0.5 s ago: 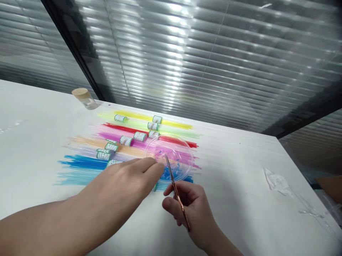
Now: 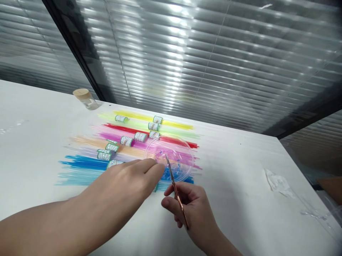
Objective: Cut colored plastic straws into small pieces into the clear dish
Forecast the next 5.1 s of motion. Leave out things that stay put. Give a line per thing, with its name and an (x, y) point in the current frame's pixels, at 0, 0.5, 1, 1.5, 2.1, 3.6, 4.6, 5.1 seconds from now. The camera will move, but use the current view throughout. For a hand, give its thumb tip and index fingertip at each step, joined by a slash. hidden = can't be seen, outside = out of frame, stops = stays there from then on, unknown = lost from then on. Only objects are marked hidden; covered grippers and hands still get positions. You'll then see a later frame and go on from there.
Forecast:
left hand: (138, 186)/(151, 186) (139, 177)/(151, 182) (136, 182)/(152, 184) (137, 182)/(149, 187) (138, 185)/(154, 187) (130, 180)/(146, 185) (138, 183)/(151, 190) (143, 181)/(154, 191)
right hand: (157, 200)/(167, 202) (161, 197)/(168, 204) (161, 200)/(167, 204) (158, 205)/(167, 205) (156, 205)/(165, 204) (170, 197)/(169, 203) (161, 201)/(166, 206) (160, 200)/(166, 206)

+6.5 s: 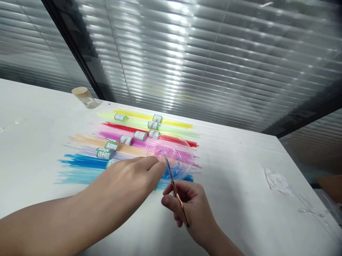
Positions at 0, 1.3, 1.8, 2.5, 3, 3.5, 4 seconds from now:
left hand: (137, 182)/(149, 187) (147, 181)/(153, 184) unknown
right hand: (156, 198)/(166, 203) (161, 199)/(166, 207) (162, 193)/(168, 200) stops

